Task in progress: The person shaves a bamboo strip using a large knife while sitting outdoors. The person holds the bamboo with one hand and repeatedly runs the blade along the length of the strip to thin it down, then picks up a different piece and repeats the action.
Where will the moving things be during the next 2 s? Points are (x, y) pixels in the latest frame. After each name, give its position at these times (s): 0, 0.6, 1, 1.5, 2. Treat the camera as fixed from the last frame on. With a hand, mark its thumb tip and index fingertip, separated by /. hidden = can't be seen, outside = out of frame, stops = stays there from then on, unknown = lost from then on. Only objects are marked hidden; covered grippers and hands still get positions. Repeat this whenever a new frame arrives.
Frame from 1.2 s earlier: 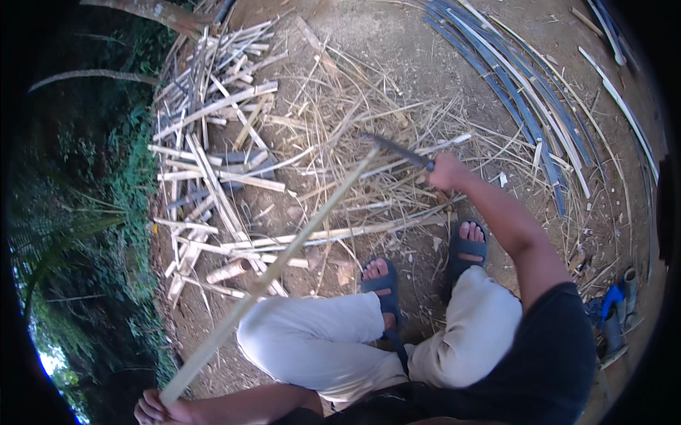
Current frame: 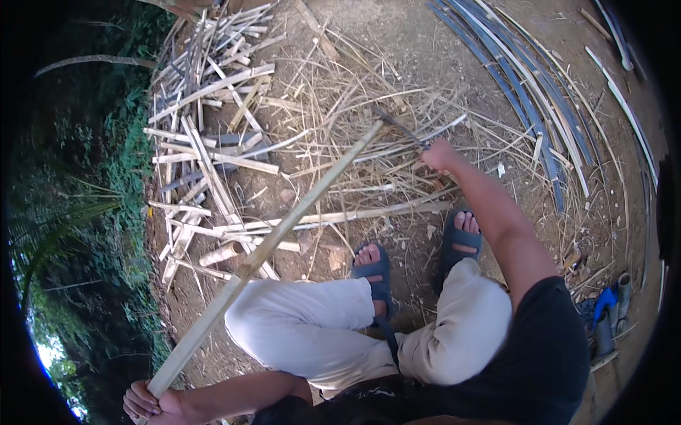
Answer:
long pale bamboo strip: (257, 259) (272, 279) (286, 279) (291, 283) (292, 282)
large knife with holes in the blade: (404, 131) (357, 185) (304, 321) (319, 244) (361, 179)
left hand: outside/(141, 419) outside outside outside outside
right hand: (427, 163)/(435, 167) (398, 226)/(403, 219) (386, 289)/(378, 271) (394, 258)/(400, 246) (414, 214)/(423, 209)

